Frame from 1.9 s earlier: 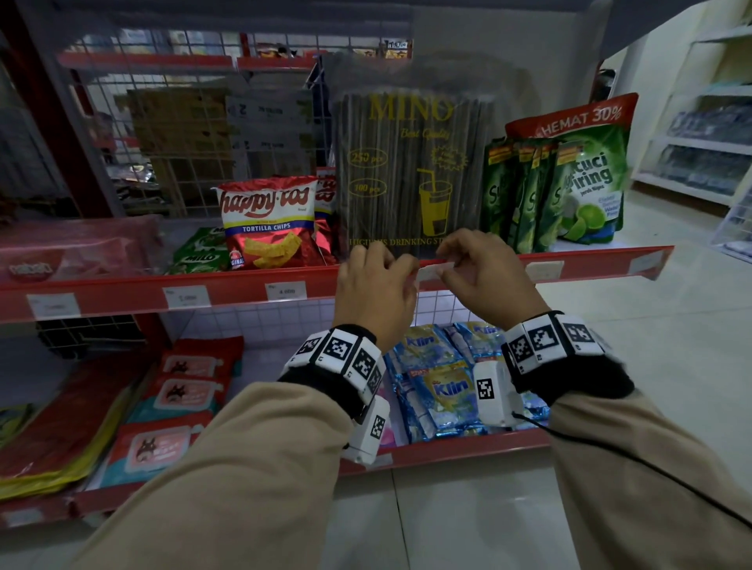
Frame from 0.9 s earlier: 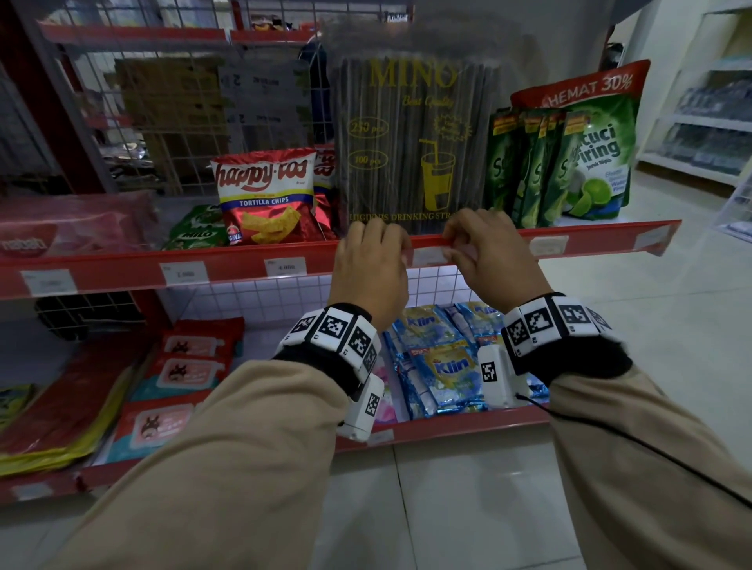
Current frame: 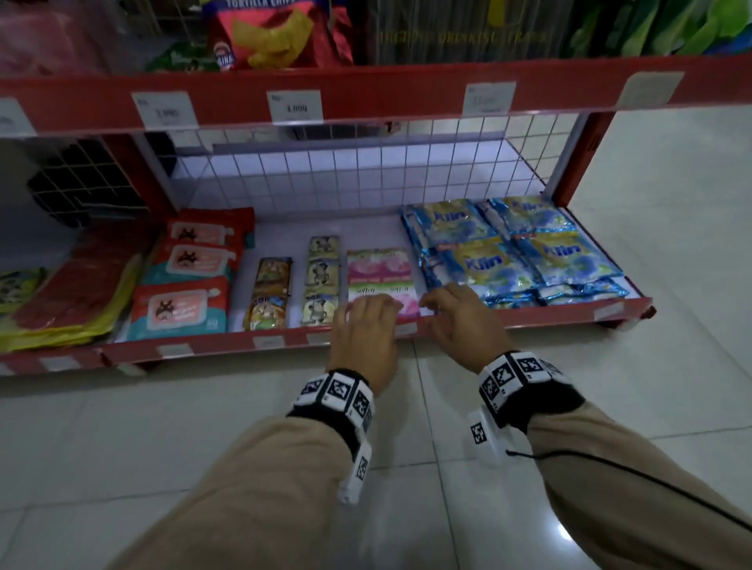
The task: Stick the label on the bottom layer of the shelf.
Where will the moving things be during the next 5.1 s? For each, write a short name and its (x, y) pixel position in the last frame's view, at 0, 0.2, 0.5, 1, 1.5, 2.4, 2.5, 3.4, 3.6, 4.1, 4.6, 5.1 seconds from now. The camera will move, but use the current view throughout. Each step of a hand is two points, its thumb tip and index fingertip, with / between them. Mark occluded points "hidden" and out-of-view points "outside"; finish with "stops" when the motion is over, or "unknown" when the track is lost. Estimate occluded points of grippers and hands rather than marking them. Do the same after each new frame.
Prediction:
small white price label: (405, 329) (405, 329) (405, 329) (405, 329) (405, 329) (399, 328) (399, 326) (395, 322) (396, 328) (405, 310) (385, 329) (386, 332)
left hand: (386, 337)/(395, 303) (376, 361)/(383, 322) (372, 365)/(381, 326) (373, 359)/(382, 322) (373, 352)/(386, 323) (376, 358)/(389, 327) (377, 357)/(389, 326) (384, 332)/(379, 330) (383, 336)/(380, 334) (368, 335)/(373, 330) (366, 340)/(373, 322) (360, 344)/(372, 324)
right hand: (433, 323)/(425, 309) (431, 348)/(419, 329) (431, 359)/(412, 326) (420, 350)/(414, 326) (420, 346)/(410, 324) (413, 347)/(409, 330) (413, 342)/(411, 328) (393, 335)/(401, 319) (398, 327)/(399, 311) (419, 306)/(412, 304) (404, 326)/(398, 319) (410, 329)/(407, 329)

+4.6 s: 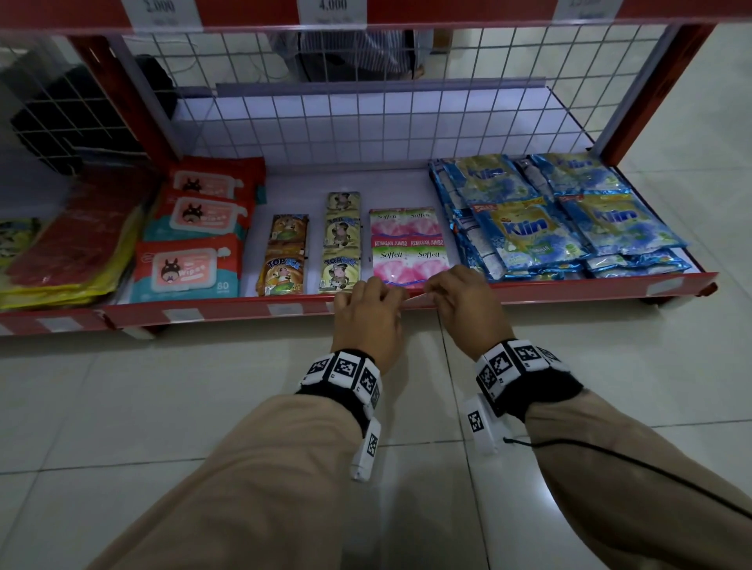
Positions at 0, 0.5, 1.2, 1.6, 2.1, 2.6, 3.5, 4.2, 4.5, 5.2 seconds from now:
left hand: (394, 311)/(401, 291) (387, 315)/(399, 294) (389, 319)/(402, 295) (389, 320)/(397, 299) (384, 330)/(395, 301) (412, 198)/(415, 191) outside outside outside (725, 88)/outside
right hand: (437, 296)/(429, 289) (442, 300)/(438, 300) (446, 304)/(438, 298) (449, 304)/(445, 298) (459, 320)/(447, 305) (489, 215)/(482, 206) (700, 24)/(713, 2) outside outside outside

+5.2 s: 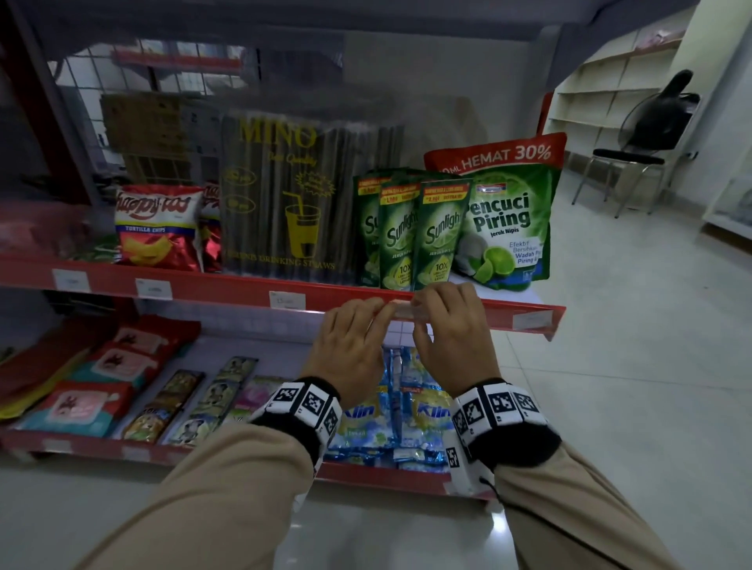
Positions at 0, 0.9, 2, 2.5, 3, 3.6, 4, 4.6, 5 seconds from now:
cream printed price label: (403, 309) (411, 303) (402, 302) (404, 282) (406, 302) (409, 311) (409, 311) (402, 309) (398, 307)
left hand: (375, 353)/(384, 301) (390, 319)/(386, 289) (385, 307)/(378, 310) (381, 301)/(377, 295) (386, 301)/(386, 293) (381, 301)/(385, 293) (377, 301)/(384, 292) (431, 334)/(439, 301) (471, 341)/(483, 307)
right hand: (426, 318)/(420, 301) (412, 301)/(411, 298) (416, 285)/(419, 279) (419, 278)/(415, 273) (418, 300)/(416, 295) (423, 314)/(424, 303) (424, 315)/(425, 305) (484, 328)/(501, 315) (521, 324)/(521, 313)

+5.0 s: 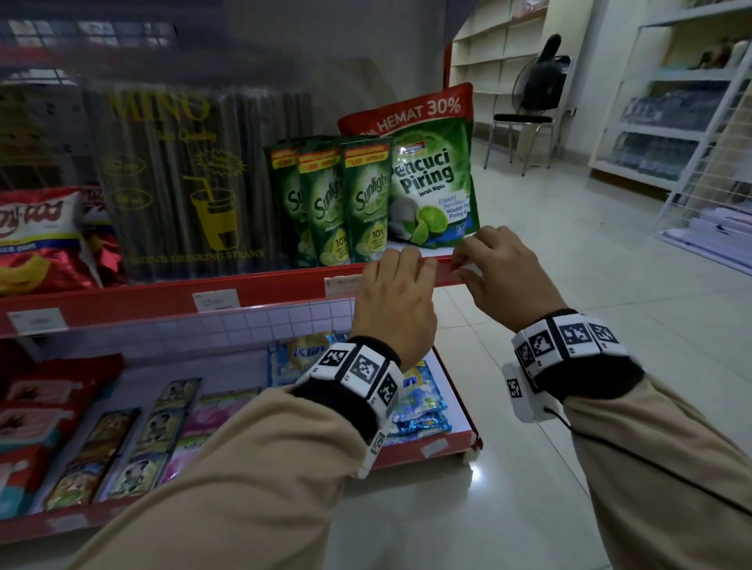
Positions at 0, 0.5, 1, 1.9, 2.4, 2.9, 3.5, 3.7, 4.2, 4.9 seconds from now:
white handwritten price label: (468, 270) (468, 270) (468, 270) (440, 255) (469, 245) (468, 265) (466, 272) stops
left hand: (421, 300)/(426, 265) (428, 292)/(426, 271) (429, 291)/(428, 273) (431, 258)/(417, 265) (442, 271)/(433, 262) (455, 270)/(447, 256) (445, 265)/(443, 263) (447, 263)/(445, 259) (442, 266)/(445, 262) (432, 308)/(434, 268)
right hand: (464, 274)/(462, 264) (466, 272)/(458, 265) (465, 271)/(463, 268) (451, 251)/(445, 233) (485, 240)/(476, 237) (481, 257)/(473, 254) (488, 263)/(478, 261) (487, 261)/(478, 260) (490, 261)/(477, 257) (499, 283)/(490, 274)

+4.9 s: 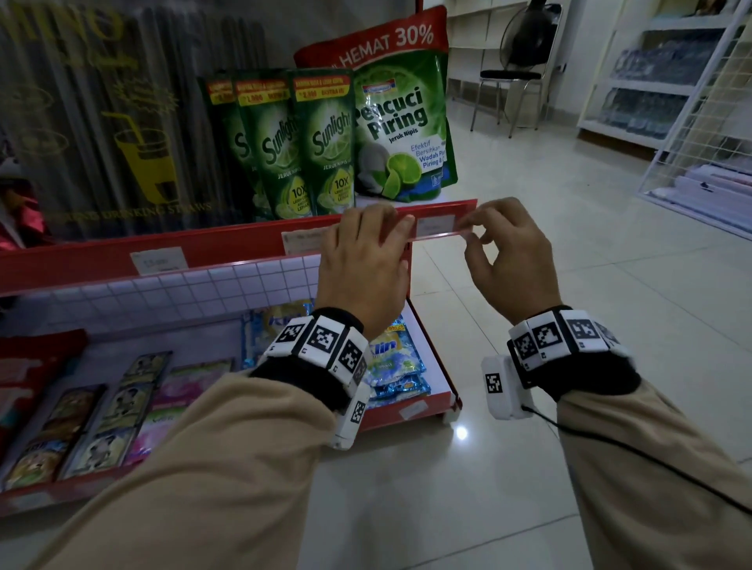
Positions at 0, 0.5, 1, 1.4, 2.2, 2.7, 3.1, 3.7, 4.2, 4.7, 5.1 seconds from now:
small white price label: (414, 410) (414, 410) (414, 410) (414, 410) (414, 410) (414, 410) (414, 410) (406, 400) (368, 410) (368, 407) (346, 418)
left hand: (402, 263)/(404, 219) (393, 412)/(396, 373) (390, 445)/(388, 397) (391, 449)/(387, 398) (383, 443)/(391, 408) (386, 445)/(395, 408) (389, 450)/(394, 410) (369, 431)/(368, 416) (359, 417)/(357, 420) (353, 433)/(351, 418) (325, 435)/(327, 412)
right hand: (474, 234)/(465, 225) (447, 395)/(444, 376) (435, 423)/(449, 390) (436, 428)/(433, 403) (426, 424)/(417, 404) (421, 432)/(411, 415) (420, 427)/(414, 411) (414, 400)/(412, 399) (374, 427)/(375, 413) (384, 403)/(376, 400) (361, 413)/(356, 410)

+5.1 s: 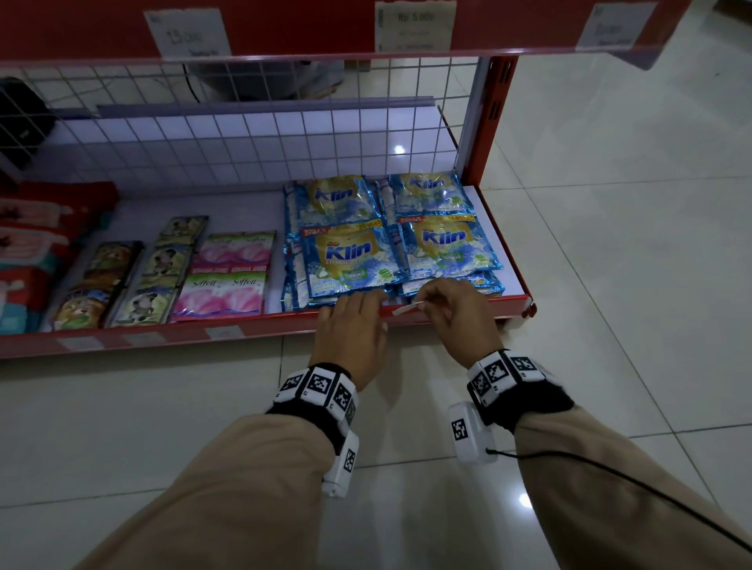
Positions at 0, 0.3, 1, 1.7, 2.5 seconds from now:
left hand: (382, 322)/(384, 299) (385, 322)/(385, 305) (384, 325)/(384, 310) (377, 329)/(380, 311) (368, 341)/(378, 314)
right hand: (424, 304)/(419, 300) (426, 317)/(420, 309) (423, 316)/(418, 312) (428, 319)/(417, 311) (434, 332)/(422, 310)

